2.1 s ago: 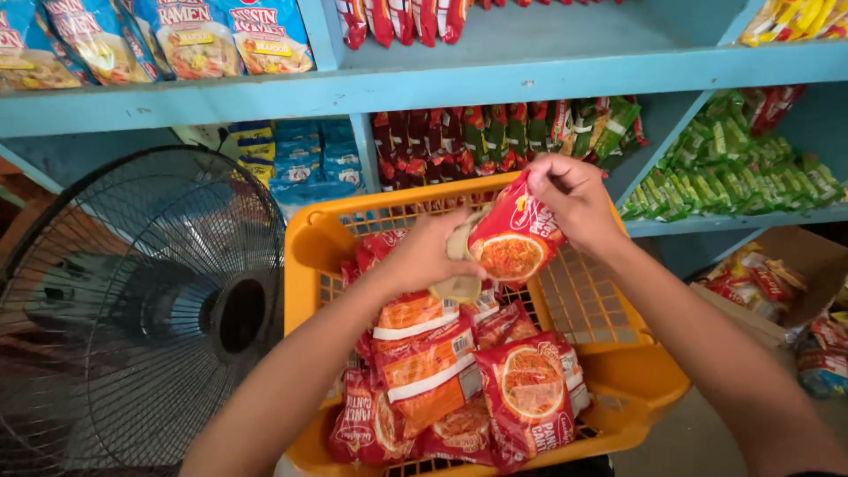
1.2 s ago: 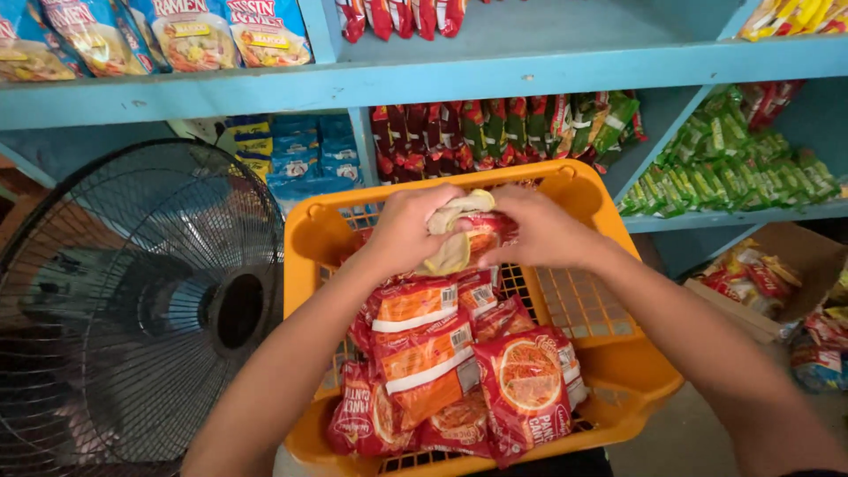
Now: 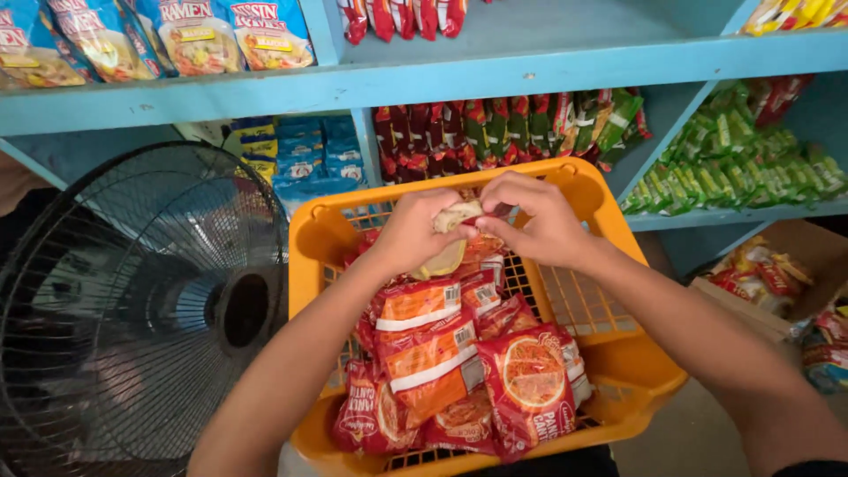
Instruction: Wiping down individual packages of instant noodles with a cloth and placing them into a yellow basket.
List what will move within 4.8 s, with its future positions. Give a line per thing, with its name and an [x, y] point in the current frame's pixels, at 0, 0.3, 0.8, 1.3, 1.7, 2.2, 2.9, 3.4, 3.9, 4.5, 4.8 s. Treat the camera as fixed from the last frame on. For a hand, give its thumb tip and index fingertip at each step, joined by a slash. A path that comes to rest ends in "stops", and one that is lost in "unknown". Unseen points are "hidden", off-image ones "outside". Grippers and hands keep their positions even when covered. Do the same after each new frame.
red and orange noodle packet: [485, 238] [491, 246] [493, 245] [497, 221] [505, 217] [503, 253] [493, 238] [495, 225] [501, 207] [497, 231] [502, 220]
beige cloth with yellow trim: [448, 236] [459, 238] [456, 233] [445, 229] [438, 189] [459, 230] [452, 198] [461, 222] [440, 194] [458, 222] [445, 217]
left hand: [479, 236]/[453, 224] [493, 246]/[482, 196] [470, 232]/[472, 211] [447, 230]/[447, 202] [436, 186]/[431, 158] [471, 232]/[468, 200] [474, 206]/[448, 142] [464, 234]/[462, 198] [449, 209]/[440, 177] [471, 235]/[459, 206] [457, 233]/[445, 206]
right hand: [479, 226]/[486, 215] [479, 225]/[488, 221] [486, 212]/[500, 210] [512, 177]/[522, 177] [514, 177]/[523, 178] [482, 215]/[491, 209] [485, 211]/[489, 206] [495, 201]/[503, 197] [522, 171]/[531, 170] [498, 202]/[506, 195] [514, 180]/[522, 174]

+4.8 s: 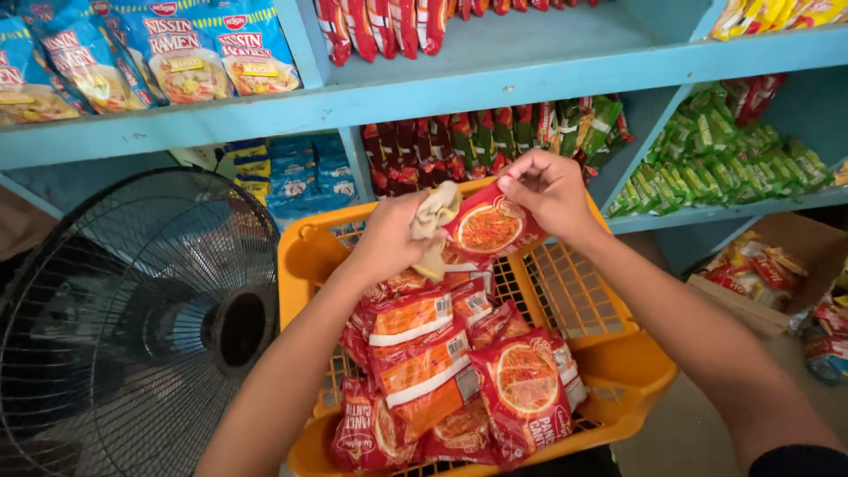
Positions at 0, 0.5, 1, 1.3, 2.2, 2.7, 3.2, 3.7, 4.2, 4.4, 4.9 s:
red and orange noodle packet: [492, 225] [478, 256] [483, 250] [484, 261] [516, 227] [507, 223] [493, 249] [514, 216] [486, 224] [486, 194] [466, 194]
beige cloth with yellow trim: [435, 225] [447, 234] [446, 220] [447, 236] [498, 237] [480, 255] [455, 224] [500, 230] [436, 221] [450, 207] [411, 190]
left hand: [447, 240]/[434, 214] [453, 249]/[450, 227] [470, 238]/[455, 184] [464, 250]/[459, 221] [503, 249]/[510, 217] [508, 258]/[511, 244] [467, 215]/[459, 206] [522, 269]/[516, 239] [465, 221]/[447, 201] [446, 218]/[436, 199] [471, 220]/[462, 225]
right hand: [501, 186]/[510, 180] [465, 260]/[477, 237] [474, 224]/[484, 237] [474, 229]/[480, 240] [521, 170]/[506, 174] [527, 171]/[510, 189] [506, 187]/[495, 203] [529, 179]/[505, 196] [507, 166]/[496, 175] [540, 142]/[494, 163] [504, 189]/[491, 182]

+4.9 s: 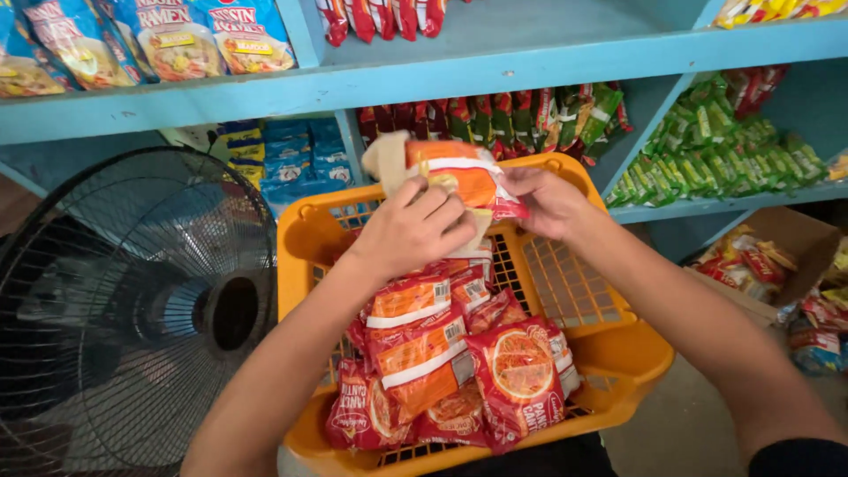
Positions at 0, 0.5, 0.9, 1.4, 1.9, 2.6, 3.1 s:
red and orange noodle packet: [466, 184] [480, 200] [482, 253] [493, 208] [483, 217] [483, 245] [483, 230]
beige cloth with yellow trim: [411, 179] [420, 194] [482, 197] [445, 178] [497, 209] [450, 210] [432, 205]
left hand: [472, 210]/[463, 216] [439, 183]/[422, 163] [480, 204]/[468, 167] [453, 181]/[435, 166] [523, 259]/[532, 199] [461, 187]/[447, 193] [436, 178]/[426, 188]
right hand: [505, 180]/[492, 172] [511, 181]/[504, 163] [500, 170]/[472, 187] [533, 156]/[509, 172] [523, 169]/[500, 180] [494, 181]/[487, 212] [513, 164]/[504, 194]

